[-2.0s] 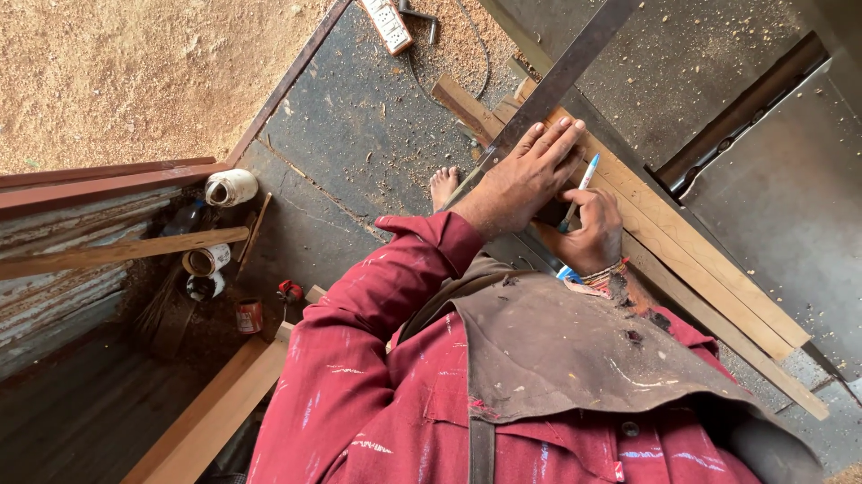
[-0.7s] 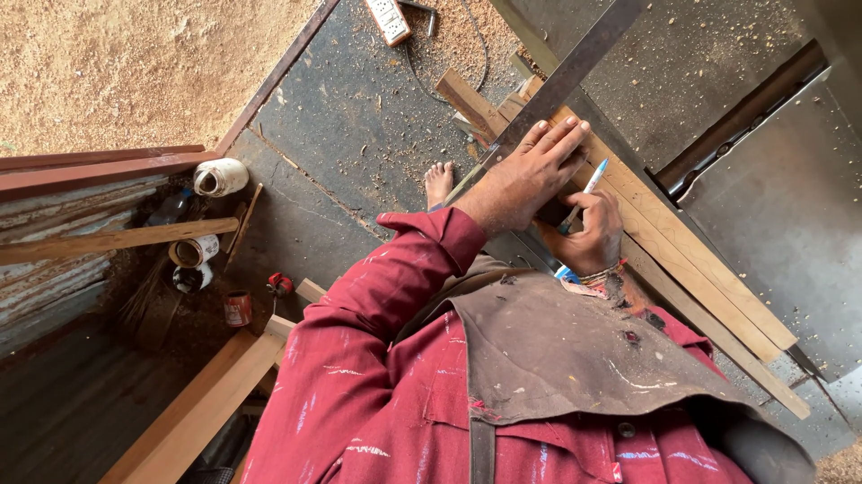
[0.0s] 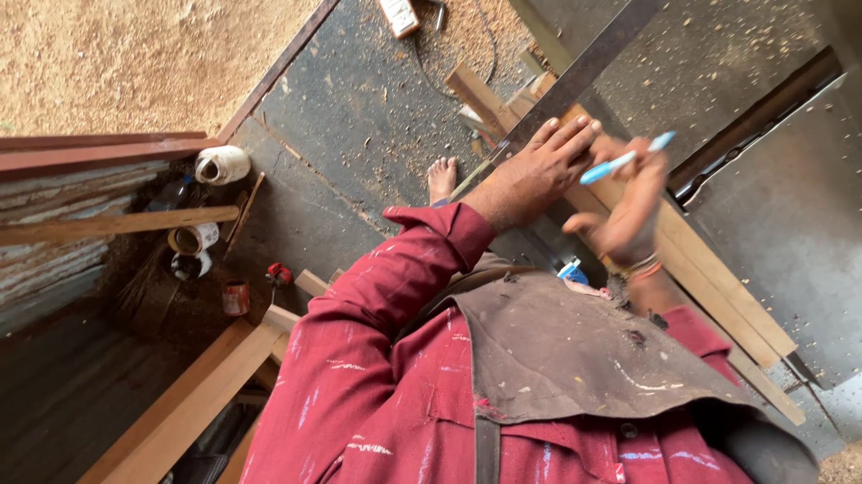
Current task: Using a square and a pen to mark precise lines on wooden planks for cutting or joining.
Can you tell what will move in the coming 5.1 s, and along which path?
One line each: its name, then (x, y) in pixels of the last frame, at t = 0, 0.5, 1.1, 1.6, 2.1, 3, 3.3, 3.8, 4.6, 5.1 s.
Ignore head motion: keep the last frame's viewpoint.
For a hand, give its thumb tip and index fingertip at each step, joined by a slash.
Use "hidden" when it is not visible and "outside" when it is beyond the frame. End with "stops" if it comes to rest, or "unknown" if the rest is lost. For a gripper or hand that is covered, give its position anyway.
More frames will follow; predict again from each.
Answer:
metal try square: (559, 97) (584, 74) (549, 113) (560, 97) (577, 109) (572, 116) (577, 114) (569, 116) (574, 113) (581, 126)
blue and white pen: (626, 159) (541, 110) (601, 64) (587, 202) (598, 225) (592, 228) (594, 228) (615, 172) (614, 211) (598, 236)
left hand: (553, 198)/(593, 148) (538, 206)/(575, 175) (529, 209)/(584, 158) (540, 209)/(582, 167) (557, 215)/(600, 167) (558, 215)/(597, 169) (554, 212)/(598, 169) (553, 211)/(583, 182) (550, 217)/(598, 172) (562, 222)/(600, 176)
right hand: (563, 216)/(619, 154) (521, 115)/(520, 116) (572, 80)/(565, 83) (540, 220)/(577, 197) (547, 232)/(588, 218) (560, 235)/(582, 223) (552, 236)/(583, 223) (604, 164)/(590, 158) (589, 207)/(600, 201) (551, 244)/(585, 232)

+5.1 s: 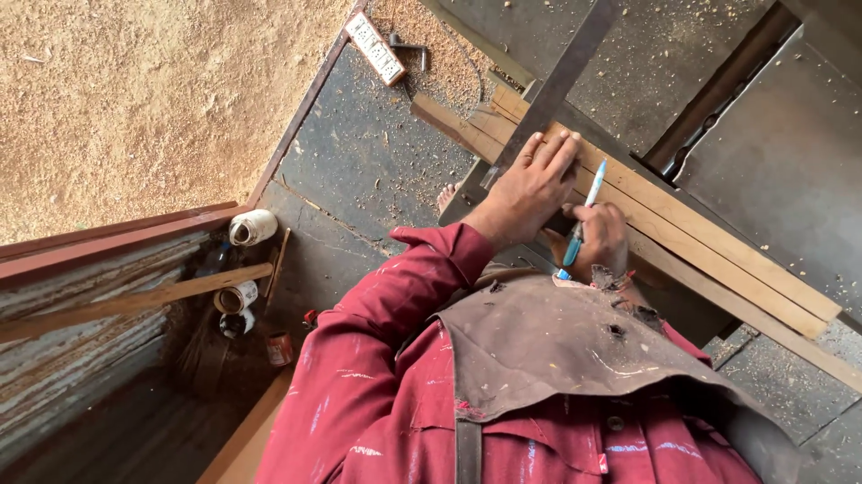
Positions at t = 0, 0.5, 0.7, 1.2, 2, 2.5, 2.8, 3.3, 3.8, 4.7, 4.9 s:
metal try square: (541, 112) (562, 119) (560, 121) (563, 120) (560, 120) (559, 122) (555, 119) (552, 127) (552, 118) (562, 122) (564, 122)
blue and white pen: (585, 212) (605, 222) (606, 222) (607, 222) (605, 223) (606, 220) (619, 173) (575, 78) (595, 209) (606, 215) (607, 216)
left hand: (547, 207)/(572, 154) (571, 213)/(591, 168) (569, 215)/(590, 166) (566, 219)/(593, 169) (561, 219)/(590, 167) (559, 220)/(589, 166) (558, 211)/(583, 173) (550, 227)/(592, 164) (549, 236)/(586, 172) (560, 219)/(589, 165) (555, 223)/(587, 164)
right hand: (541, 231)/(571, 212) (567, 241)/(590, 226) (560, 242)/(589, 226) (560, 243)/(592, 229) (564, 242)/(592, 230) (564, 240)/(593, 228) (598, 180)/(592, 165) (552, 86)/(563, 89) (557, 236)/(587, 213) (562, 238)/(593, 222) (561, 239)/(593, 223)

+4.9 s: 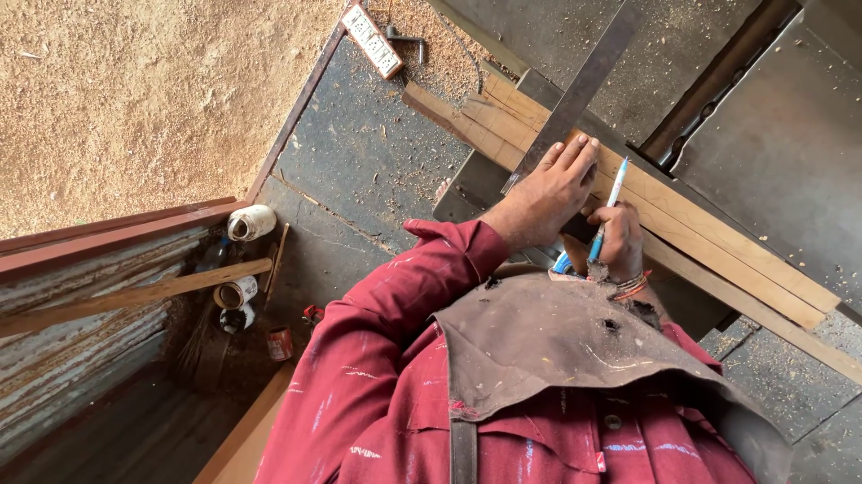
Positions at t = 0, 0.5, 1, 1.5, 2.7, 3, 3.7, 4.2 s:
metal try square: (566, 114) (564, 115) (564, 113) (562, 114) (575, 117) (572, 98) (785, 312) outside
blue and white pen: (609, 210) (608, 209) (608, 209) (639, 171) (658, 178) (700, 248) (852, 345) outside
left hand: (556, 217)/(589, 156) (557, 217)/(588, 158) (556, 219)/(589, 157) (552, 212)/(583, 160) (565, 218)/(590, 190) (559, 204)/(578, 189) (804, 237)/(801, 237) (687, 268)/(680, 255)
right hand: (562, 233)/(594, 217) (561, 232)/(594, 217) (559, 230)/(595, 217) (623, 171)/(613, 158) (637, 173)/(637, 162) (688, 240)/(692, 227) (811, 329)/(832, 321) (851, 269)/outside

